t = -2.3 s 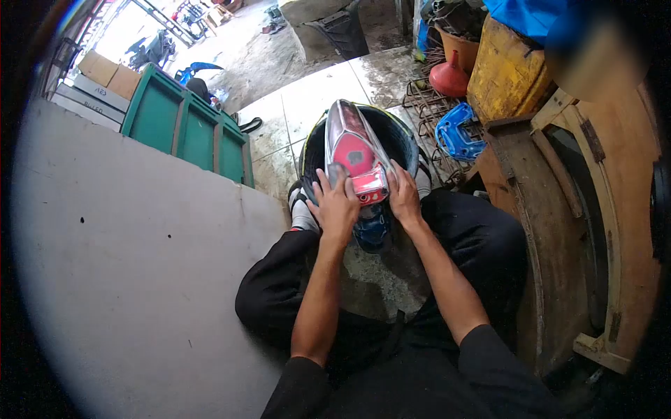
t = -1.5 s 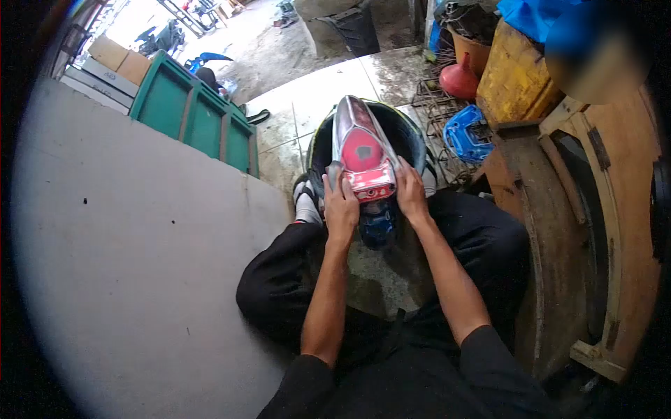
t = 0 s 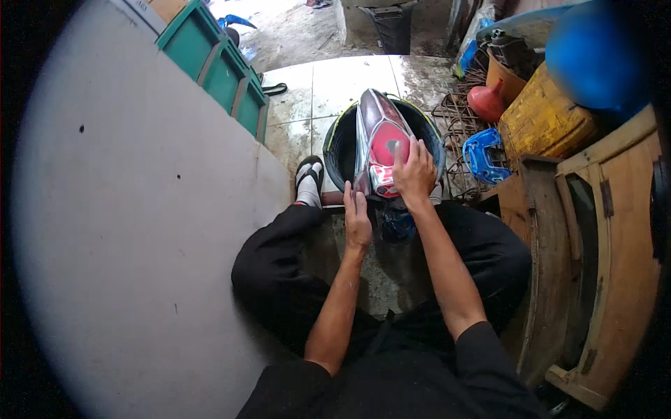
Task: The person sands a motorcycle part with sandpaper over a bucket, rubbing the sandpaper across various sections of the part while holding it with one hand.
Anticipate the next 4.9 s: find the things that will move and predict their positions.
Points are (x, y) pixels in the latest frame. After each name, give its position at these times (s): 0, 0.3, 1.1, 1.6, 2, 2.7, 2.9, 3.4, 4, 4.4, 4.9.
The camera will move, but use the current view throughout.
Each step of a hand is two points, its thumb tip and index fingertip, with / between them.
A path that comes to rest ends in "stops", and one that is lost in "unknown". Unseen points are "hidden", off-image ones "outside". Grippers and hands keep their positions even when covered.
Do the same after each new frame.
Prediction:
folded piece of sandpaper: (353, 191) (351, 182) (367, 185) (368, 179) (368, 181) (361, 185) (367, 194) (364, 179) (364, 182) (366, 198) (362, 182)
left hand: (361, 191)/(354, 180) (356, 194)/(358, 192) (371, 196)/(370, 183) (372, 191)/(371, 178) (374, 193)/(372, 181) (369, 200)/(360, 182) (375, 210)/(366, 191) (372, 198)/(363, 177) (370, 207)/(363, 184) (372, 215)/(365, 190) (369, 199)/(360, 175)

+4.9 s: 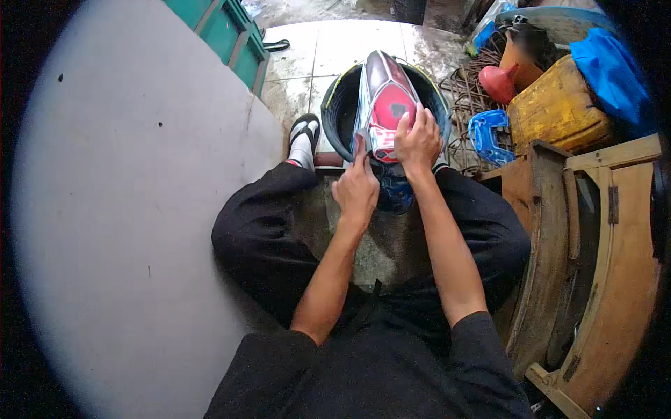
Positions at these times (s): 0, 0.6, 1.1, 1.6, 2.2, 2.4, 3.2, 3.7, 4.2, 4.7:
folded piece of sandpaper: (361, 142) (363, 156) (342, 135) (349, 117) (357, 98) (359, 93) (367, 121) (364, 120) (358, 131) (352, 141)
left hand: (366, 162)/(358, 135) (369, 177)/(363, 155) (349, 141)/(339, 126) (366, 106)/(376, 109) (357, 97)/(364, 103) (365, 100)/(361, 97) (378, 137)/(368, 116) (373, 141)/(363, 120) (367, 149)/(356, 128) (360, 163)/(356, 144)

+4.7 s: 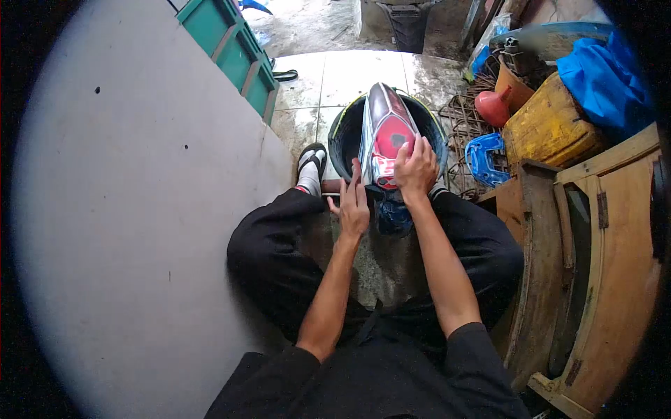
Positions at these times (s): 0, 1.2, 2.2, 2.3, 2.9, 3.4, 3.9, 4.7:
folded piece of sandpaper: (356, 169) (366, 184) (361, 182) (361, 187) (366, 184) (365, 185) (365, 192) (366, 182)
left hand: (364, 190)/(360, 172) (372, 200)/(365, 178) (364, 197)/(364, 173) (363, 201)/(364, 177) (373, 200)/(368, 175) (373, 196)/(366, 173) (374, 202)/(368, 178) (376, 195)/(367, 171)

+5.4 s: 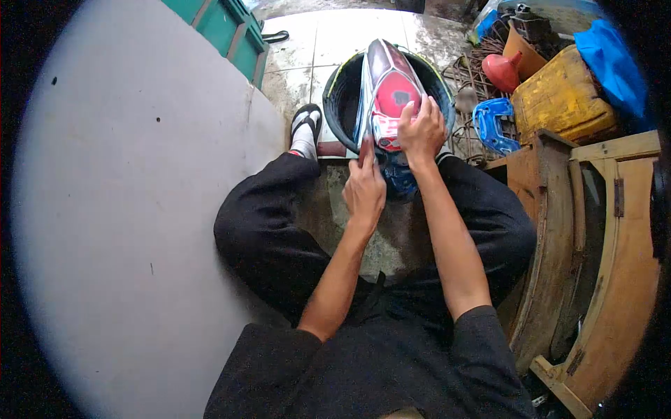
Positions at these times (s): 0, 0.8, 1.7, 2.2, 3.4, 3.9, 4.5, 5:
left hand: (375, 163)/(368, 137) (375, 155)/(366, 127) (372, 170)/(366, 146) (376, 153)/(366, 127) (374, 163)/(364, 137) (375, 157)/(366, 131) (375, 165)/(367, 138) (376, 151)/(366, 123)

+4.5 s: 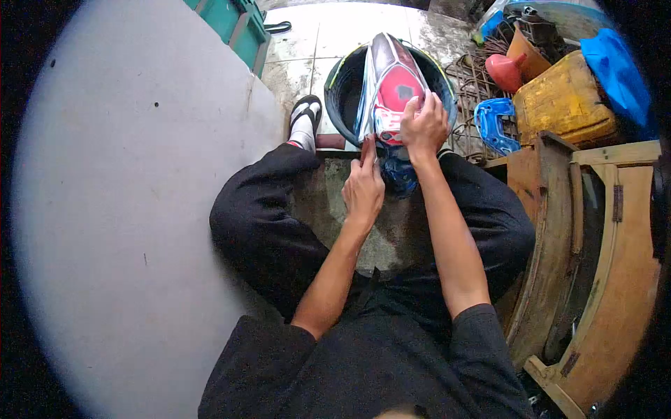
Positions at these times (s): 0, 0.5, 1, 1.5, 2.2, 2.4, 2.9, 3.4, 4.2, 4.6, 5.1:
folded piece of sandpaper: (368, 148) (368, 130) (368, 145) (367, 136) (366, 137) (366, 144) (367, 133) (367, 126) (367, 139) (364, 142) (366, 130)
left hand: (376, 159)/(369, 131) (377, 145)/(368, 116) (376, 160)/(367, 133) (375, 147)/(368, 122) (377, 152)/(368, 126) (375, 154)/(366, 129) (378, 145)/(368, 121) (372, 138)/(369, 120) (373, 149)/(367, 129) (372, 151)/(365, 131) (372, 141)/(366, 121)

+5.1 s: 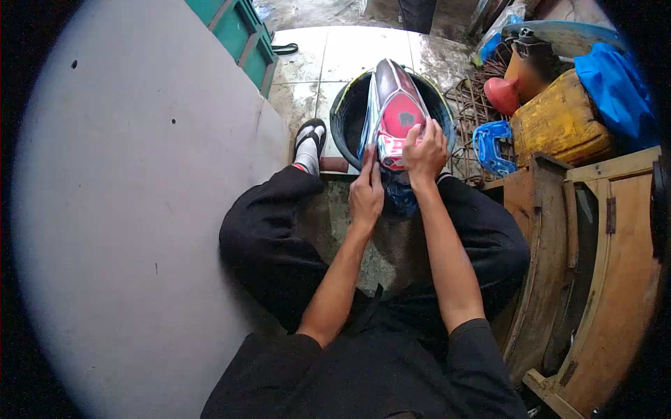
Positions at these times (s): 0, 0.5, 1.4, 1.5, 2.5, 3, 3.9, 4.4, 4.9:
folded piece of sandpaper: (369, 155) (370, 160) (364, 168) (365, 162) (357, 155) (359, 155) (367, 152) (364, 146) (368, 152)
left hand: (375, 166)/(370, 146) (376, 170)/(370, 150) (372, 176)/(363, 156) (372, 170)/(363, 151) (356, 161)/(358, 150) (361, 162)/(360, 152) (374, 161)/(367, 143) (370, 153)/(365, 141) (375, 161)/(369, 147)

